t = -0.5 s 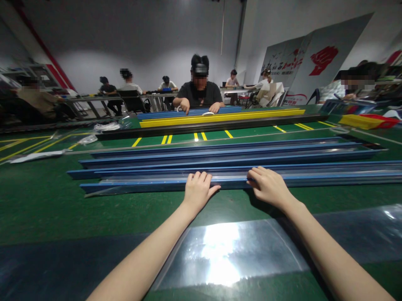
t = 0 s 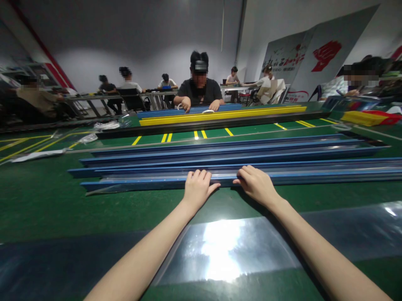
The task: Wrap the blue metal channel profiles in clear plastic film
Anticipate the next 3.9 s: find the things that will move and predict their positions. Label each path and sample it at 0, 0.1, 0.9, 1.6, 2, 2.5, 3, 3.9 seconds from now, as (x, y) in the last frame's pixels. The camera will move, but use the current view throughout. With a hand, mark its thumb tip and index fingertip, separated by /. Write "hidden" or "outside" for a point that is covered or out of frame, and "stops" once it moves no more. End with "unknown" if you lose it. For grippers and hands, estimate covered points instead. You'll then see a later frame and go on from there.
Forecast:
right hand: (234, 180)/(239, 180) (236, 179)/(242, 180) (236, 183)/(239, 179) (235, 184)/(233, 174) (235, 184)/(232, 174) (235, 183)/(233, 173) (235, 182)/(233, 174) (228, 182)/(227, 178)

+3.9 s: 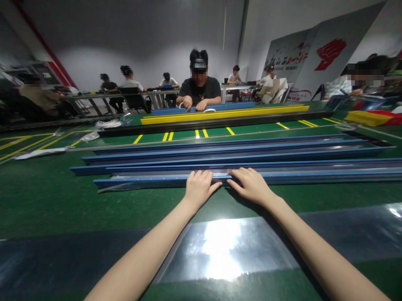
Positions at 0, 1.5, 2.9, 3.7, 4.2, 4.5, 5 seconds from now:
blue metal channel with clear film: (251, 174) (251, 174) (252, 174) (267, 174) stops
right hand: (229, 181)/(229, 177) (229, 181)/(229, 175) (232, 178)/(232, 180) (254, 179)/(255, 181) (237, 183)/(240, 180) (235, 184)/(235, 178) (235, 183)/(235, 178)

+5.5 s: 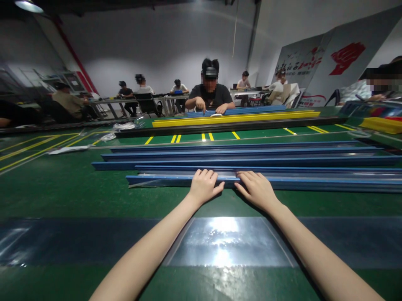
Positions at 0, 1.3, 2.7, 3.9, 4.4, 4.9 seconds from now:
left hand: (223, 183)/(215, 180) (208, 184)/(200, 179) (210, 185)/(204, 181) (210, 185)/(201, 184) stops

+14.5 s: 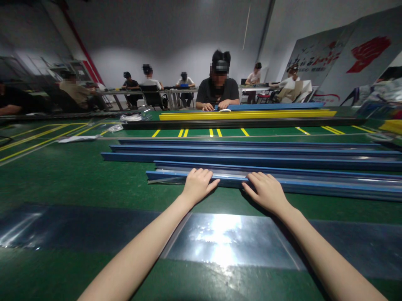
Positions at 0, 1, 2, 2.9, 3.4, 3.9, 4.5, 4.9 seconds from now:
blue metal channel with clear film: (286, 181) (286, 181) (287, 181) (285, 182) (283, 182) (276, 182) (265, 179) (264, 180)
left hand: (219, 180)/(210, 181) (219, 180)/(212, 177) (209, 168)/(203, 174) (184, 181)/(183, 176) (185, 182)/(182, 178) (173, 185)/(174, 180) (171, 187)/(171, 178) (169, 186)/(171, 174)
right hand: (244, 183)/(249, 184) (244, 183)/(245, 178) (244, 184)/(243, 180) (211, 181)/(213, 179) (212, 181)/(214, 181) (202, 181)/(205, 182) (193, 181)/(195, 179) (192, 181)/(193, 177)

